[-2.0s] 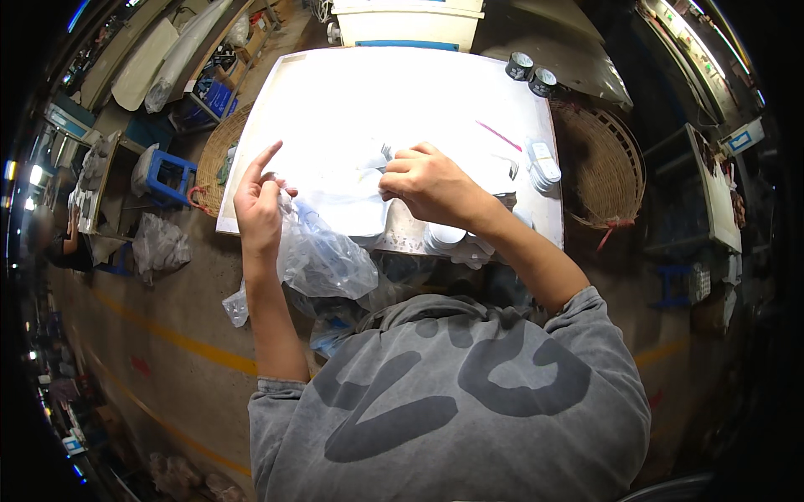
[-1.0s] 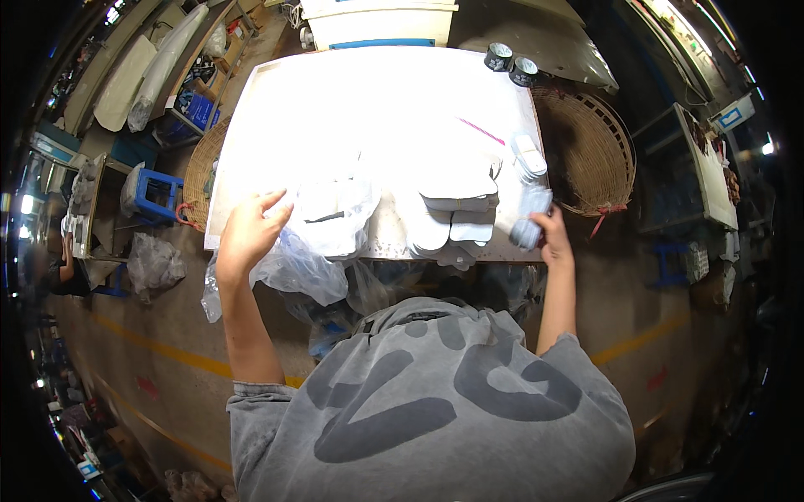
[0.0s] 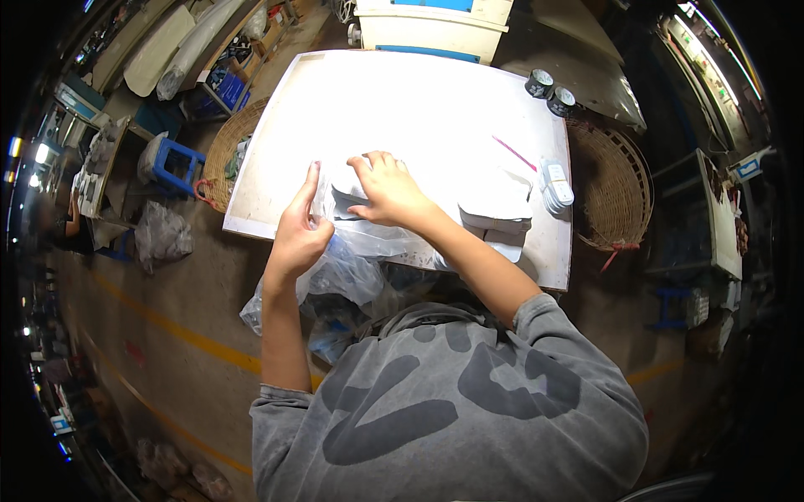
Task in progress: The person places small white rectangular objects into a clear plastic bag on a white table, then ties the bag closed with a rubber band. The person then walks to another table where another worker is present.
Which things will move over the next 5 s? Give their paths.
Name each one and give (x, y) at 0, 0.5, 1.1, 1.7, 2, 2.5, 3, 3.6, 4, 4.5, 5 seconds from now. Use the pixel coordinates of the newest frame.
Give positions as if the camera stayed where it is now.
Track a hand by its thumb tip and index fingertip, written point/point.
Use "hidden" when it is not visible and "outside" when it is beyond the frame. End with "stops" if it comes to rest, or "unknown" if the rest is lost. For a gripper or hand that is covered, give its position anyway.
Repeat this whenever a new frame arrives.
clear plastic bag: (358, 241) (361, 236) (364, 233) (362, 247) (358, 248) (352, 251) (361, 254) (369, 243) (370, 248) (360, 267) (363, 271)
bundle of white fabric pieces: (352, 184) (356, 167) (377, 172) stops
bundle of white fabric pieces: (494, 201) (494, 201) (486, 201) (360, 170) (359, 199) (357, 203) (357, 199) (365, 199) stops
bundle of white fabric pieces: (505, 240) (505, 240) (505, 240) (505, 240) (505, 240) (505, 240) (505, 240) (503, 236) (521, 211) (355, 233) (368, 237)
left hand: (322, 219)/(311, 161) (321, 216)/(312, 159) (305, 241)/(311, 203) (317, 238)/(305, 199) (317, 238)/(306, 200) (315, 250)/(307, 217) (327, 255)/(329, 219) (321, 272)/(341, 235) (323, 274)/(326, 240) (331, 245)/(310, 223) (332, 250)/(326, 258)
right hand: (360, 207)/(356, 163) (372, 180)/(365, 150) (495, 226)/(484, 177) (358, 204)/(361, 145) (373, 232)/(365, 181) (367, 225)/(351, 180) (364, 208)/(357, 173) (498, 216)/(511, 197) (544, 178)/(524, 164) (375, 204)/(389, 192) (379, 222)/(395, 207)

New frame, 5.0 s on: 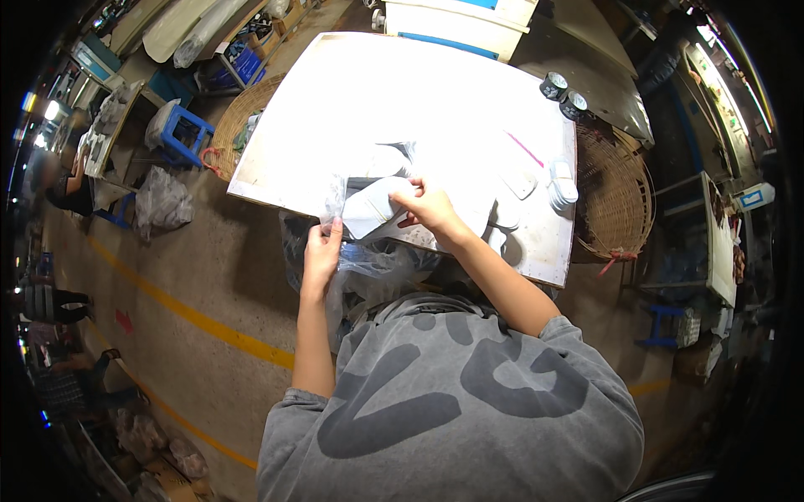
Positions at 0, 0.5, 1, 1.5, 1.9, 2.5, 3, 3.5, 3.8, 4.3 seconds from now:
clear plastic bag: (364, 245) (369, 229) (362, 231) (364, 209) (366, 216) (356, 214) (368, 212) (355, 218) (356, 220) (360, 232)
bundle of white fabric pieces: (475, 210) (475, 210) (475, 210) (475, 210) (475, 210) (475, 210) (464, 214) (487, 137) (358, 168) (363, 194)
left hand: (336, 219)/(329, 229) (339, 217)/(347, 233) (303, 188)/(316, 206) (278, 134)/(287, 156) (309, 169)/(325, 158) (266, 182)/(282, 181) (316, 218)/(331, 204) (311, 230)/(322, 221) (309, 225)/(321, 212) (323, 239)/(333, 227)
right hand: (388, 194)/(404, 183) (366, 196)/(384, 170) (373, 218)/(373, 191) (428, 198)/(431, 191) (403, 268)/(404, 265) (458, 256)/(433, 262) (488, 228)/(452, 202) (512, 123)/(470, 110) (336, 187)/(358, 150) (367, 216)/(394, 188)

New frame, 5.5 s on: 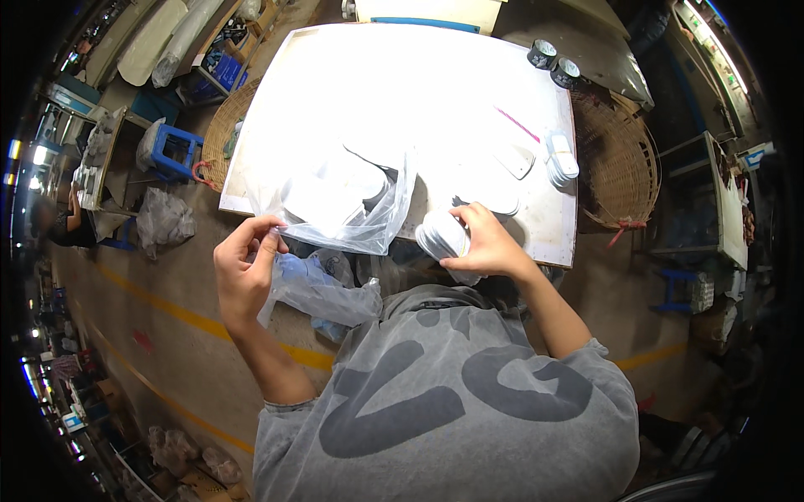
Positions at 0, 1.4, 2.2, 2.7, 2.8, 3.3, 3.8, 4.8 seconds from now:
clear plastic bag: (339, 226) (338, 246) (337, 234) (334, 228) (338, 225) (331, 222) (329, 224) (331, 234)
bundle of white fabric pieces: (443, 235) (339, 186) (341, 179) stops
bundle of white fabric pieces: (486, 196) (486, 196) (483, 187) (342, 166) (338, 151) (371, 142) (374, 146) (378, 155)
left hand: (275, 232)/(280, 223) (285, 266)/(292, 257) (259, 173)/(264, 178) (293, 166)/(299, 122) (299, 169)/(303, 124) (313, 173)/(318, 131) (314, 174)/(317, 130) (242, 176)/(234, 120)
right hand: (448, 261)/(449, 210) (345, 205)/(341, 161) (481, 208)/(492, 165) (356, 184)/(335, 141) (345, 157)/(334, 132) (373, 173)/(381, 108) (378, 159)/(381, 116) (419, 189)/(406, 165)

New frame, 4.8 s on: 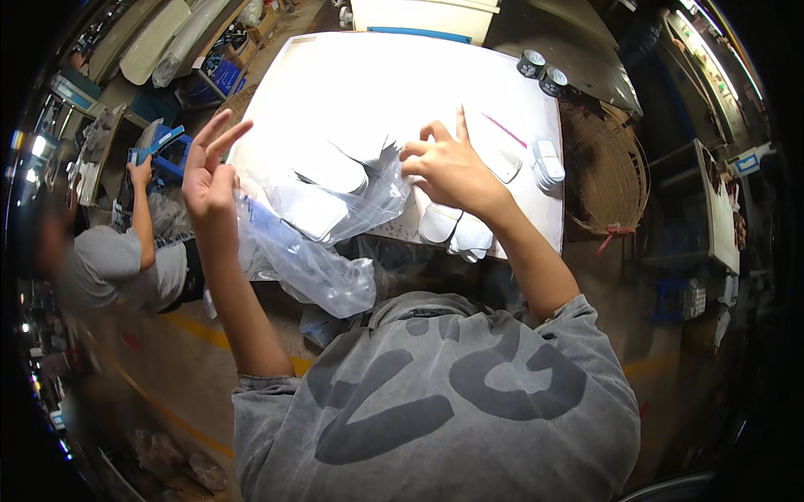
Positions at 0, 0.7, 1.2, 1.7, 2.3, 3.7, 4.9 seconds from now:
clear plastic bag: (320, 226) (328, 215) (329, 213) (301, 226) (318, 206) (322, 207) (504, 183)
bundle of white fabric pieces: (472, 235) (470, 228) (502, 132) (300, 189) (493, 232) stops
bundle of white fabric pieces: (440, 221) (440, 221) (440, 221) (440, 221) (439, 212) (331, 149) (331, 149)
left hand: (239, 166)/(235, 113) (270, 222)/(268, 217) (282, 219)/(281, 210) (266, 216)/(267, 210) (261, 166)/(246, 133) (276, 176)/(276, 134) (393, 128)/(377, 140)
right hand: (406, 187)/(394, 164) (459, 247)/(486, 208) (505, 153)/(510, 125) (330, 219)/(305, 191) (462, 228)/(430, 196) (382, 139)/(383, 160) (556, 148)/(554, 172)

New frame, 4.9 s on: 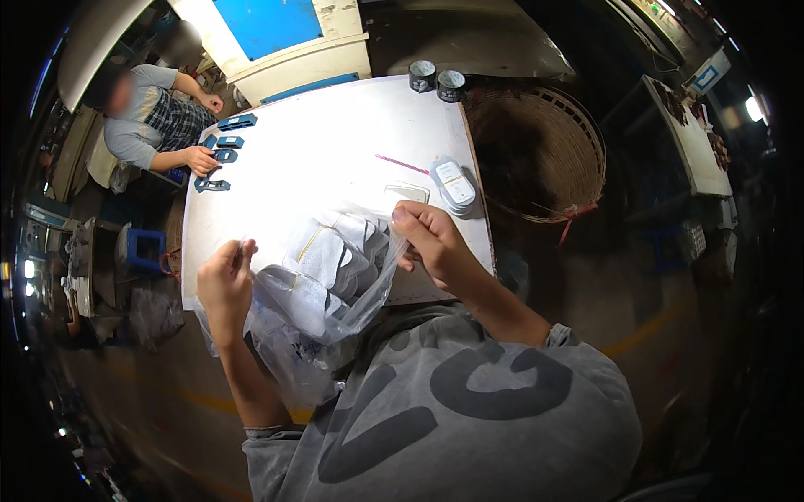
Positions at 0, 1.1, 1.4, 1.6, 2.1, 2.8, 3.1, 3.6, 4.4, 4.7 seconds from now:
clear plastic bag: (320, 289) (375, 298) (372, 306) (361, 318) (360, 306) stops
bundle of white fabric pieces: (322, 255) (356, 233) (352, 235) (345, 249) (347, 266) (361, 263) stops
banded white bundle with label: (454, 184) (454, 184) (454, 184) (454, 184) (454, 184) (449, 175) (455, 186) (357, 232) (368, 245) (367, 225)
left hand: (252, 243)/(249, 253) (373, 354)/(363, 279) (343, 342)/(350, 297) (342, 345)/(341, 295) (301, 276)/(287, 236) (296, 242)/(307, 226) (310, 259)/(319, 233) (327, 259)/(322, 201) (338, 213)/(325, 204) (336, 190)/(331, 182)
right hand: (393, 210)/(400, 238) (358, 254)/(360, 207) (369, 240)/(353, 189) (378, 269)/(362, 210) (406, 279)/(352, 253) (442, 190)/(452, 157) (447, 191)/(464, 169) (389, 239)/(372, 193) (396, 231)/(386, 212) (398, 198)/(386, 209)

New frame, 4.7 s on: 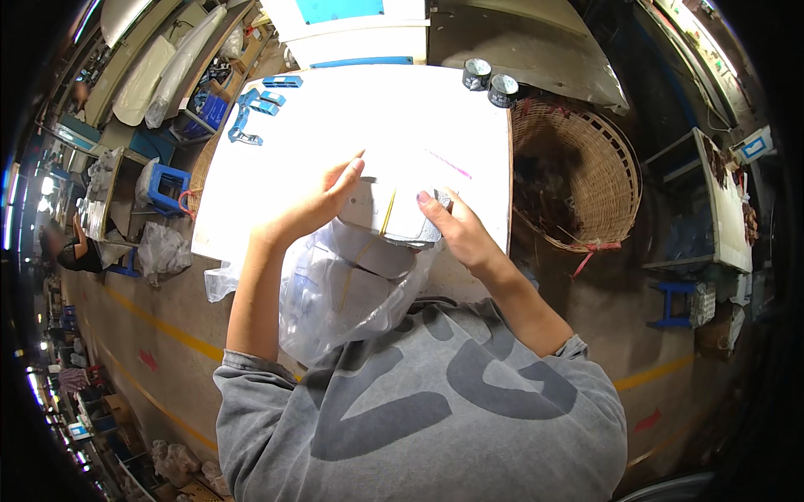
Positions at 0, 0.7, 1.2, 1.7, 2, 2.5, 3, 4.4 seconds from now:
clear plastic bag: (345, 286) (345, 272) (354, 263) (365, 262) (362, 265) (376, 258) (391, 254) (409, 237)
banded white bundle with label: (387, 211) (377, 207) (384, 201) (392, 195) stops
left hand: (363, 170)/(361, 160) (337, 183)/(328, 171) (334, 161)/(334, 163) (327, 198)/(306, 214) (318, 186)/(315, 213) (262, 215)/(271, 249) (317, 236)/(317, 266) (440, 257)/(429, 267)
right hand: (423, 192)/(410, 199) (404, 196)/(409, 196) (419, 198)/(432, 183) (425, 229)/(430, 254) (438, 220)/(436, 241) (470, 160)/(473, 191) (437, 190)/(467, 195) (364, 293)/(381, 290)

